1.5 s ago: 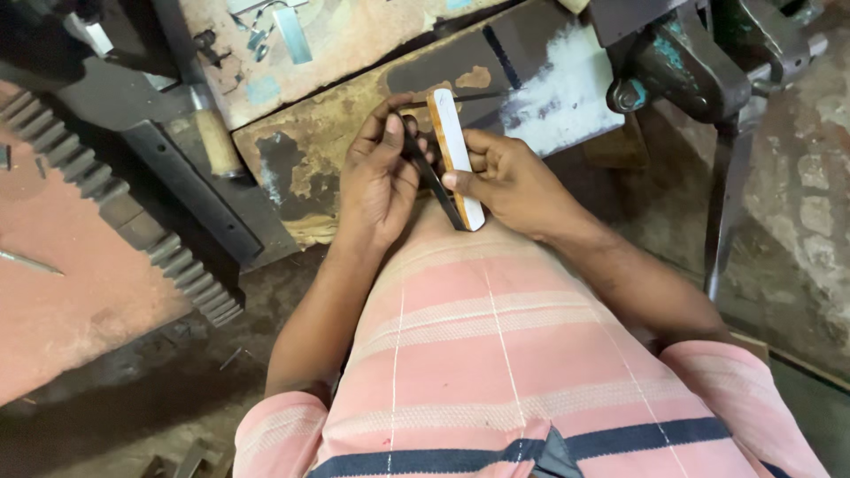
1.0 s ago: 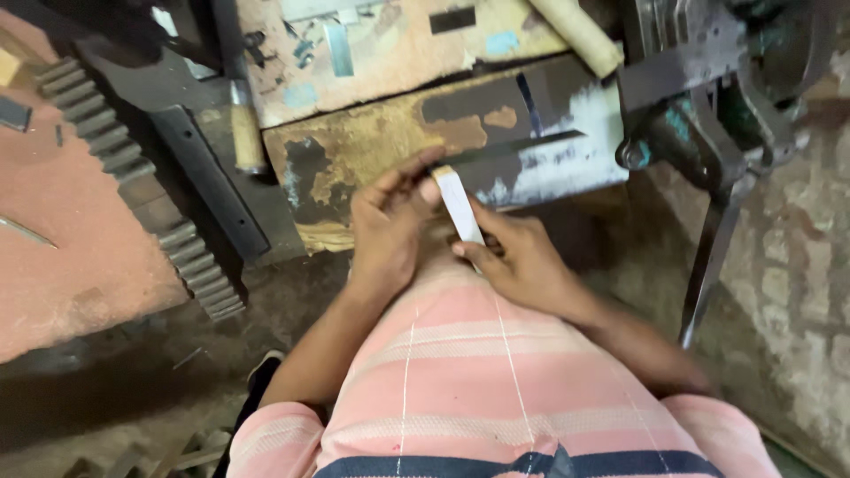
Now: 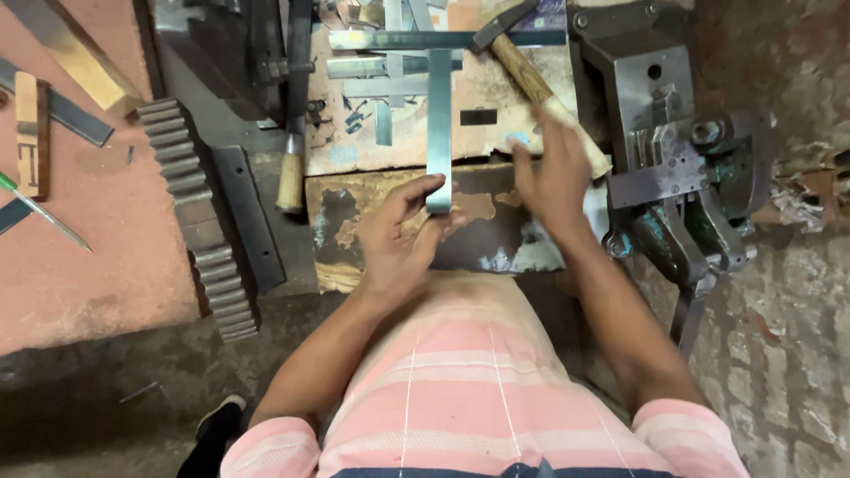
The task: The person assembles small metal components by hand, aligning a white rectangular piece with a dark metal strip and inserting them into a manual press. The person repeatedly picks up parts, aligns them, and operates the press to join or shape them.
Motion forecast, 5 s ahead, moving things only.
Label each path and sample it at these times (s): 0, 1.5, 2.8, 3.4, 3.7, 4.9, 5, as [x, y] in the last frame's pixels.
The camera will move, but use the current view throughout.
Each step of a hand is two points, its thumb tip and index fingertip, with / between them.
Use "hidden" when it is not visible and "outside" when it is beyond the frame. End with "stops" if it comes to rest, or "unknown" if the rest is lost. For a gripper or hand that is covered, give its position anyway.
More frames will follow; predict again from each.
white-faced wooden template block: hidden hidden [455, 262] [458, 270] [466, 276] [471, 191] [480, 189]
bent dark metal strip: [438, 139] [435, 137] [469, 247] [470, 254] [483, 264] [359, 186] [379, 209]
wooden-handled hammer: [535, 90] [563, 183] [570, 137] stops
small dark blue blade: hidden hidden [500, 213] [503, 222] [522, 232] [496, 166] [496, 166]
left hand: [444, 215]/[438, 181] [432, 204]/[430, 167] [496, 256]/[467, 256] [496, 265]/[465, 263] [506, 272]/[478, 266] [365, 197]/[358, 201] [414, 213]/[386, 196]
right hand: [517, 148]/[537, 111] [537, 170]/[541, 144] [487, 244]/[487, 229] [486, 251]/[489, 239] [494, 223]/[507, 214] [478, 207]/[492, 182] [486, 203]/[500, 161]

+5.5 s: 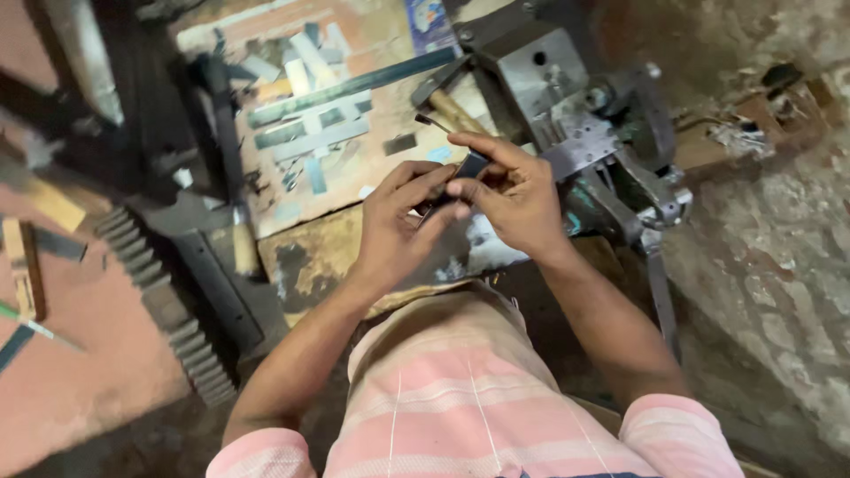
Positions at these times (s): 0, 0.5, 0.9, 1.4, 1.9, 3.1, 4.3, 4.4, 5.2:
white-faced wooden template block: [412, 204] [415, 195] [415, 195] [415, 195] [415, 195] [415, 195] [426, 211] [438, 198] [400, 263]
bent dark metal strip: [458, 177] [538, 83] [538, 79] [545, 84] [518, 52] hidden [338, 248] [339, 248] [406, 233]
long steel press lever: [661, 299] [633, 324] [673, 405] [623, 371] [651, 387] [653, 301] [666, 297] stops
left hand: [465, 210]/[454, 167] [524, 100]/[537, 76] [523, 92]/[533, 73] [529, 89]/[548, 81] [534, 85]/[546, 81] [520, 56]/[524, 58] [302, 278]/[303, 263] [320, 277]/[314, 259] [396, 270]/[375, 229]
right hand: [452, 183]/[452, 133] [620, 348]/[650, 353] outside [645, 424]/[677, 442] [672, 437]/[701, 459] [652, 354]/[676, 350] [429, 219]/[425, 197] [437, 211]/[434, 188] [409, 267]/[396, 248]

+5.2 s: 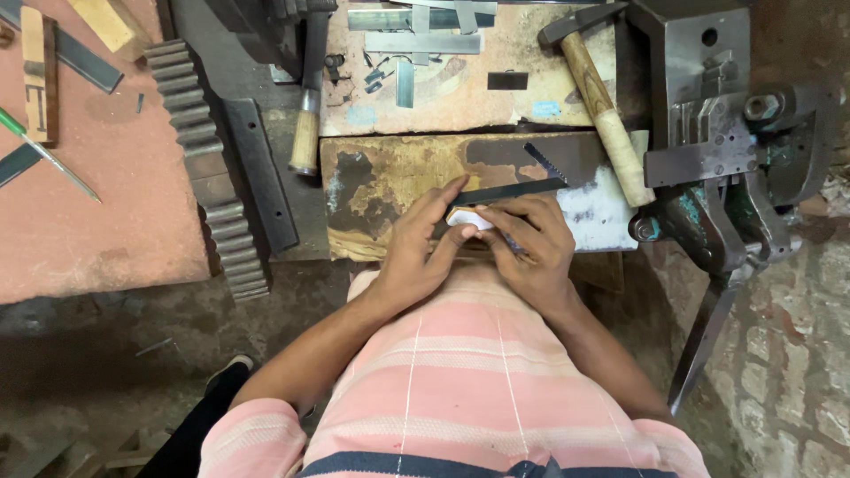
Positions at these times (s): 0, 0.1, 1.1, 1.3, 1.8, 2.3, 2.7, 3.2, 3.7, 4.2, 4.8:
white-faced wooden template block: [470, 220] [471, 222] [489, 219] [481, 182] [492, 197] [492, 197] [492, 197] [492, 197] [465, 186] [446, 227] [480, 235]
bent dark metal strip: [498, 194] [499, 196] [481, 176] [466, 72] [740, 67] [687, 88] [624, 102] [523, 126] [412, 152] [450, 191] [505, 216]
long steel press lever: [701, 339] [701, 339] [701, 339] [701, 339] [643, 360] [663, 407] [653, 403] [661, 342] [690, 352] stops
left hand: [472, 228]/[464, 177] [464, 226]/[460, 173] [444, 204]/[447, 194] [457, 128]/[457, 125] [696, 96]/[714, 89] [671, 95]/[690, 73] [667, 91]/[690, 74] unknown
right hand: [481, 229]/[482, 205] [480, 233]/[482, 208] [499, 231]/[509, 206] [492, 200]/[496, 170] [625, 393]/[644, 403] [662, 432]/[690, 464] [650, 430]/[660, 454] [640, 377]/[658, 390] [471, 205]/[475, 174] [455, 234]/[455, 214] [498, 245]/[503, 236]

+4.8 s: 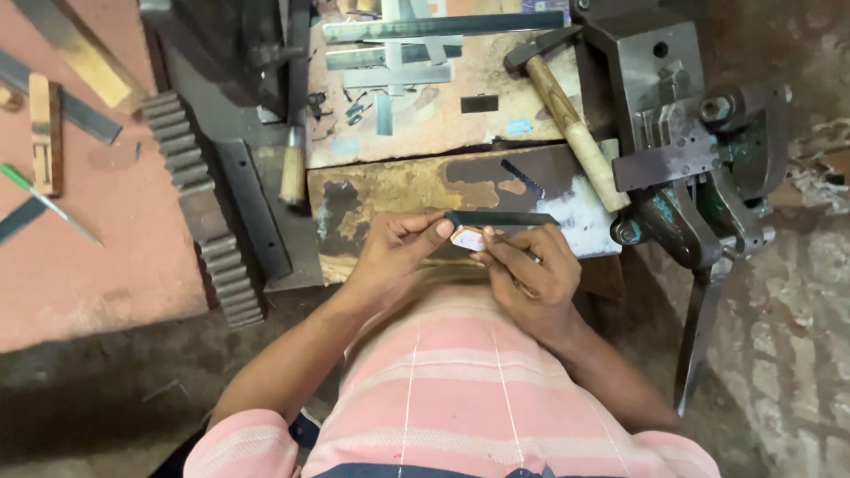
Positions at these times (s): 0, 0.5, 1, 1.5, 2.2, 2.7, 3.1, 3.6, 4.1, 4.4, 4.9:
white-faced wooden template block: [469, 239] [507, 196] [507, 205] [507, 205] [507, 205] [507, 205] [507, 205] [507, 205] [507, 205] [487, 195] [467, 206]
bent dark metal strip: [491, 219] [444, 192] [548, 181] [657, 75] [648, 67] [647, 76] [641, 83] [480, 211] [447, 212] [411, 210] [419, 189]
long steel press lever: [696, 339] [696, 339] [696, 339] [653, 397] [637, 391] [650, 410] [688, 320] [682, 327] stops
left hand: [447, 226]/[460, 219] [441, 173]/[431, 169] [574, 158]/[555, 134] [632, 97]/[658, 84] [625, 80]/[654, 80] [622, 79]/[646, 86] [638, 104]/[659, 66] [487, 231]/[472, 195] [465, 227]/[450, 180] [399, 199]/[399, 179] [420, 225]/[405, 188]
right hand: [485, 246]/[488, 235] [508, 200]/[515, 183] [589, 258]/[609, 252] [651, 455]/[674, 477] [644, 433]/[656, 456] [648, 440]/[662, 465] [657, 356]/[679, 361] [474, 262]/[477, 241] [457, 265]/[460, 242] [481, 217]/[483, 194] [481, 212]/[477, 189]

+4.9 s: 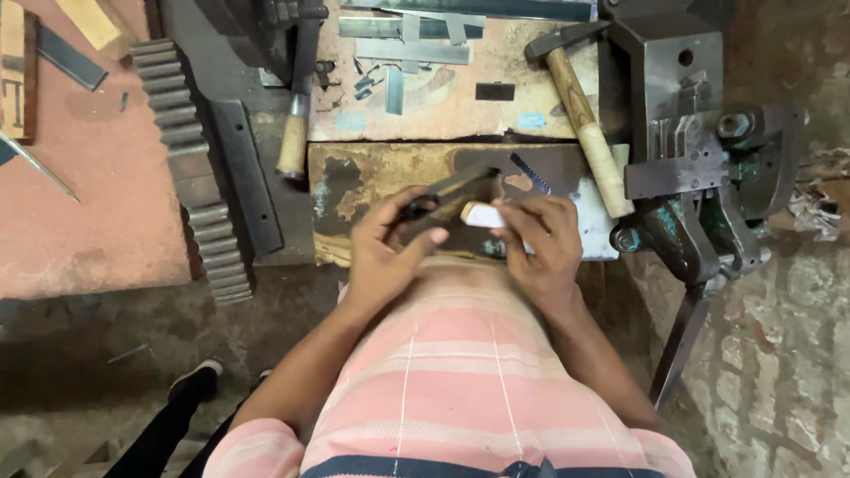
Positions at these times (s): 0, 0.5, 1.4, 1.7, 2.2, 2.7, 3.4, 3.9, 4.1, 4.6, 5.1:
white-faced wooden template block: [485, 215] [469, 231] [507, 221] [518, 211] [518, 211] [518, 211] [518, 211] [518, 211] [518, 211] [518, 211] [561, 193]
bent dark metal strip: [441, 194] [491, 211] [440, 207] [401, 199] outside outside outside outside outside [299, 132] [442, 165]
wooden-handled hammer: [582, 117] [582, 117] [582, 117] [582, 117] [588, 42] [409, 88] outside [343, 41] [403, 11] [616, 144] [616, 144]
left hand: [439, 231]/[426, 191] [466, 233]/[467, 195] [443, 217]/[425, 197] [420, 260]/[404, 254] outside outside outside outside outside [335, 290]/[296, 297] [418, 179]/[413, 159]
right hand: [500, 224]/[503, 202] [494, 241]/[487, 219] [502, 231]/[515, 208] [525, 172]/[545, 145] [575, 42]/[591, 42] outside outside outside [379, 35]/outside [557, 142]/[567, 123] [558, 199]/[564, 179]

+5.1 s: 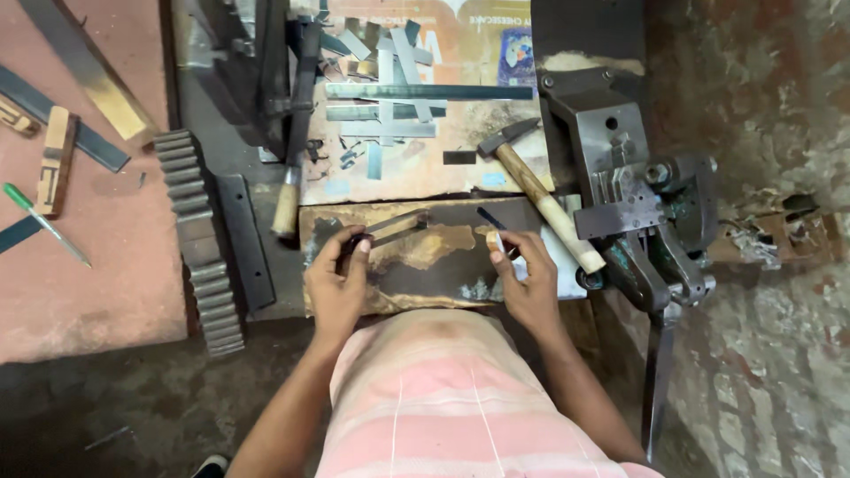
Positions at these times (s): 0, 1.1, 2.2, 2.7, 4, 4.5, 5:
white-faced wooden template block: [498, 247] [451, 264] [491, 255] [494, 265] [494, 265] [486, 250] [435, 259]
bent dark metal strip: [388, 230] [476, 256] [395, 205] [598, 148] [593, 129] [390, 231] [412, 244]
long steel press lever: [657, 382] [657, 382] [657, 382] [604, 411] [603, 399] [640, 377] [640, 377]
left hand: [367, 243]/[362, 226] [453, 268]/[459, 245] [411, 206]/[397, 181] [588, 165]/[605, 150] [578, 137]/[601, 127] [375, 221]/[366, 212] [409, 276]/[392, 242]
right hand: [493, 252]/[497, 235] [459, 276]/[466, 259] [510, 271]/[522, 255] [599, 454]/[618, 469] [598, 432]/[616, 447] [474, 280]/[491, 253] [457, 269]/[457, 251]

